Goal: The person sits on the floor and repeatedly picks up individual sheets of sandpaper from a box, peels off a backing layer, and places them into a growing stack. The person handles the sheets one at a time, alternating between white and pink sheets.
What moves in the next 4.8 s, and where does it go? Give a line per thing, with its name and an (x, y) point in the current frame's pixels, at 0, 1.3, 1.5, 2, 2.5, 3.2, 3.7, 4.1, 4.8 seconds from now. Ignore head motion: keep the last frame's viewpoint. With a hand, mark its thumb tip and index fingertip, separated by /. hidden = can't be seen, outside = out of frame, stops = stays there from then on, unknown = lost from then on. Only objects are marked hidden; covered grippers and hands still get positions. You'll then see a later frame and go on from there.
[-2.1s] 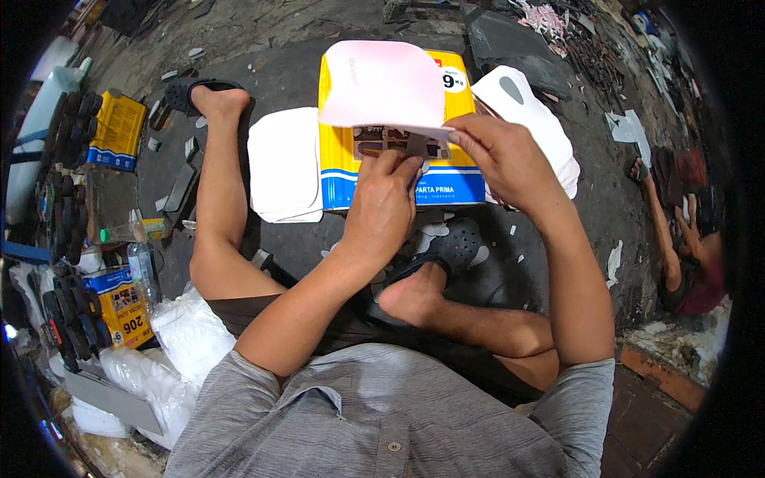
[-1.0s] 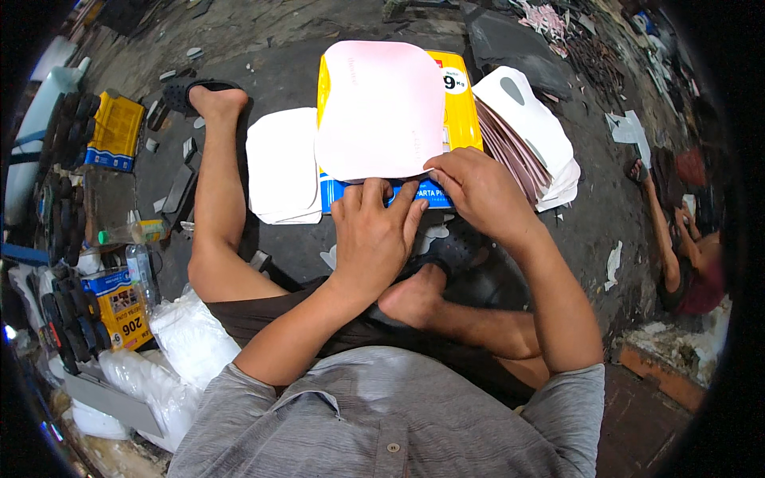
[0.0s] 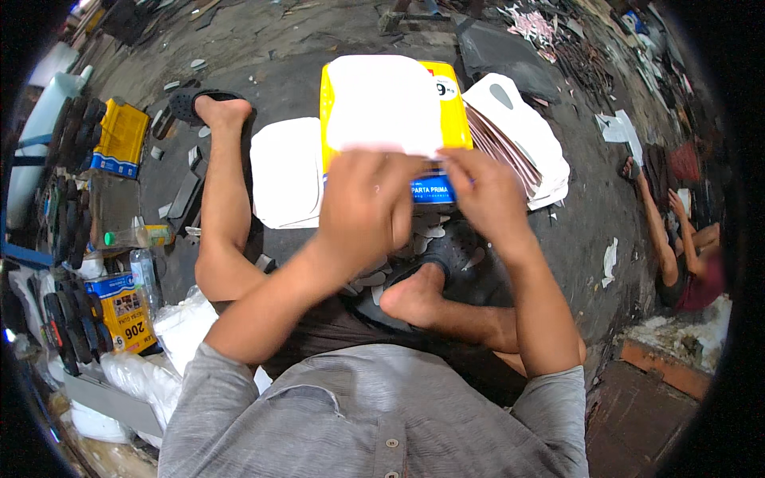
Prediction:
pale pink sheet: (382, 105) (423, 128) (423, 128) (416, 127) (422, 128) (374, 111) (371, 108) (373, 108) (375, 102)
gray teardrop patch: hidden (382, 254) (360, 245) (384, 251) (379, 194) (411, 190) (404, 169) (403, 168) (401, 164)
left hand: (395, 195)/(417, 171) (373, 267)/(372, 255) (360, 258)/(360, 244) (376, 264)/(377, 250) (371, 217)/(368, 201) (413, 217)/(411, 195) (406, 186)/(398, 179) (405, 184)/(396, 175) (383, 177)/(374, 163)
right hand: (452, 162)/(447, 145) (425, 256)/(423, 244) (474, 243)/(472, 216) (463, 203)/(453, 173) (466, 155)/(484, 139) (428, 173)/(421, 149) (433, 167)/(414, 143) (418, 178)/(391, 151) (438, 150)/(418, 138)

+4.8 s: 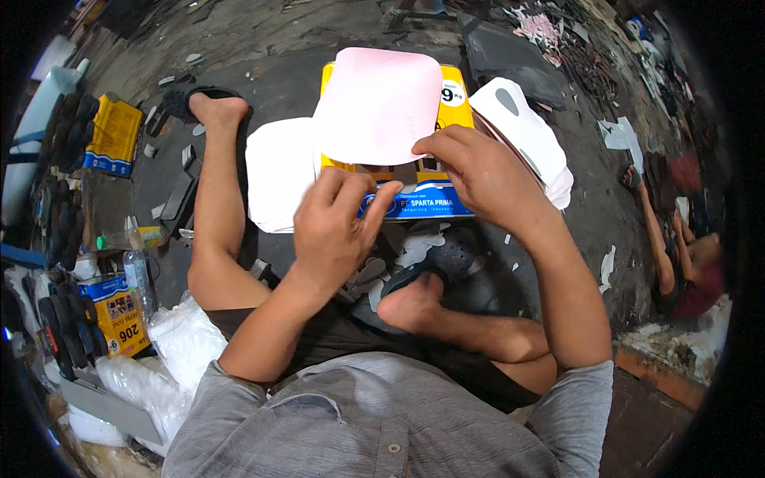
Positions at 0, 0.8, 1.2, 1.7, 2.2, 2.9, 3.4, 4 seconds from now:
left hand: (386, 188)/(377, 174) (410, 192)/(405, 179) (411, 187)/(405, 176) (411, 185)/(404, 179) (408, 185)/(403, 180) (409, 214)/(400, 195) (409, 216)/(402, 193) (381, 168)/(402, 149)
right hand: (445, 161)/(424, 148) (436, 168)/(426, 155) (446, 150)/(437, 136) (435, 161)/(429, 152) (435, 165)/(428, 156) (424, 184)/(420, 169) (428, 185)/(419, 173) (424, 202)/(414, 180)

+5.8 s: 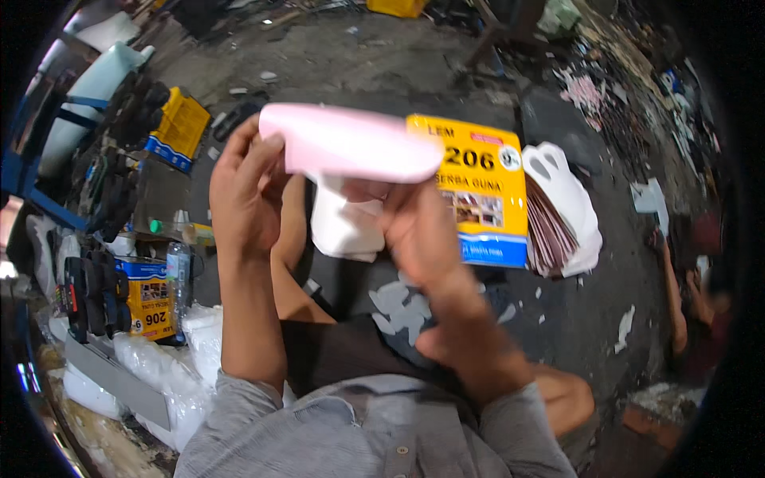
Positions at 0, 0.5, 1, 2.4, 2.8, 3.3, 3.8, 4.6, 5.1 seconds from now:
pale pink sheet: (353, 143) (455, 171) (449, 172) (450, 160) (449, 165) (445, 171) (450, 161) (449, 161) (448, 168)
left hand: (274, 130)/(271, 115) (415, 242)/(401, 233) (401, 284)/(406, 273) (474, 231)/(471, 225) (475, 251)/(473, 232) (471, 264)/(472, 234) (479, 234)/(475, 224) (477, 233)/(472, 226) (471, 257)/(468, 235)
right hand: (425, 163)/(381, 148) (483, 199)/(508, 183) (479, 243)/(480, 210) (496, 219)/(493, 208) (493, 228)/(489, 217) (479, 246)/(474, 226) (499, 214)/(495, 204) (500, 217)/(496, 207) (488, 237)/(482, 220)

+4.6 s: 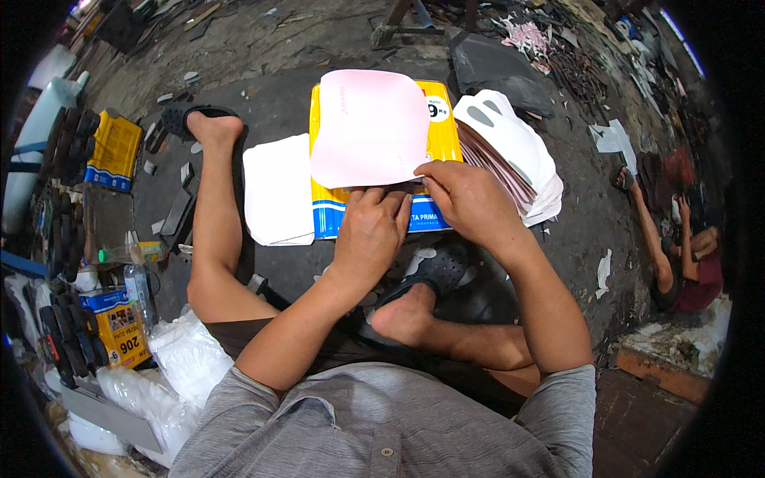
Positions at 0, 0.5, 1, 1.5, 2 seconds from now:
pale pink sheet: (369, 129) (371, 137) (372, 134) (380, 119) (403, 157)
left hand: (409, 202)/(402, 196) (406, 230)/(399, 207) (388, 214)/(404, 186) (382, 254)/(393, 236) (373, 267)/(374, 260)
right hand: (430, 181)/(425, 170) (422, 205)/(412, 187) (415, 219)/(411, 196) (455, 180)/(449, 152) (396, 18)/(393, 17)

